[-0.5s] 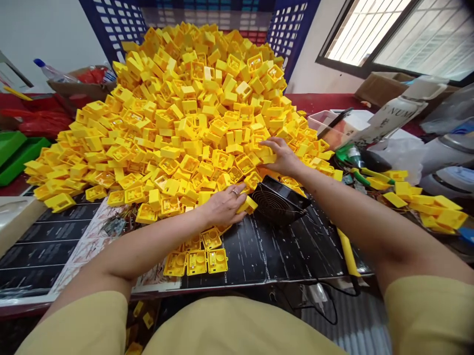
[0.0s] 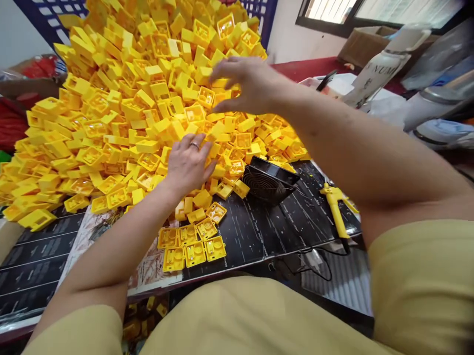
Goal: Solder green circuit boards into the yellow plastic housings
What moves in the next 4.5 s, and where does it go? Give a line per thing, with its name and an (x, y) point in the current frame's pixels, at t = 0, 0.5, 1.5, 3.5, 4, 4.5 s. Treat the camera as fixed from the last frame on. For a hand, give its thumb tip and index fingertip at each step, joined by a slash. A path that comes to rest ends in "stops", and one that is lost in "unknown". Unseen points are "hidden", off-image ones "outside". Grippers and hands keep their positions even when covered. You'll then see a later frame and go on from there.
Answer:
small black fan: (268, 181) (270, 188) (283, 185) (273, 185) stops
left hand: (217, 162)/(215, 147) (261, 188)/(271, 172) (275, 187)/(277, 170) (240, 221)/(252, 215) (221, 190)/(238, 175) (169, 144)/(152, 115)

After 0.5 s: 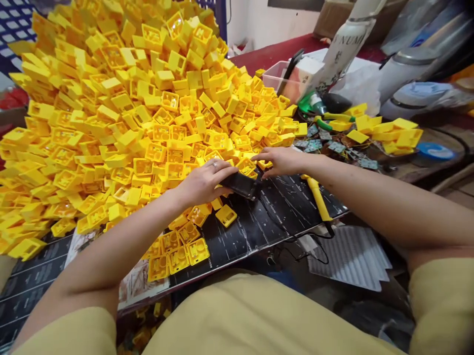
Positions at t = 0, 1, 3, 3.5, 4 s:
small black fan: (241, 184) (255, 179) (248, 180) stops
left hand: (233, 186)/(239, 168) (245, 183)/(247, 165) (222, 220)/(233, 213) (191, 195)/(203, 177) (126, 159)/(112, 131)
right hand: (257, 176)/(252, 161) (236, 165)/(221, 160) (263, 173)/(253, 162) (216, 149)/(211, 133) (178, 244)/(173, 231)

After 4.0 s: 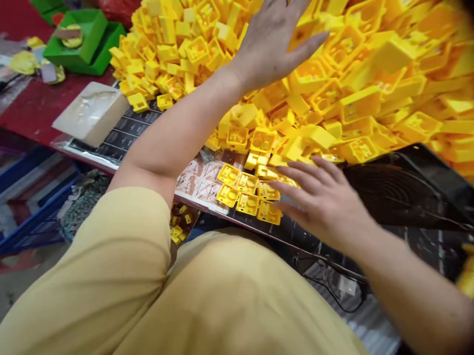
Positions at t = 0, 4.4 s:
right hand: (284, 194)/(276, 176) (150, 195)/(134, 187)

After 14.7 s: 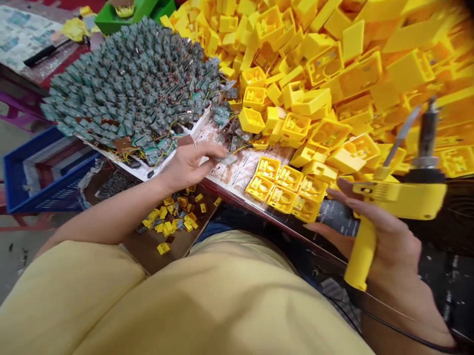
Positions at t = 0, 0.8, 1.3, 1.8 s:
yellow soldering gun: hidden (281, 145) (301, 178) (321, 210)
left hand: (217, 161)/(227, 160) (226, 168)/(229, 169) (249, 169)/(252, 170) (254, 166)/(253, 167)

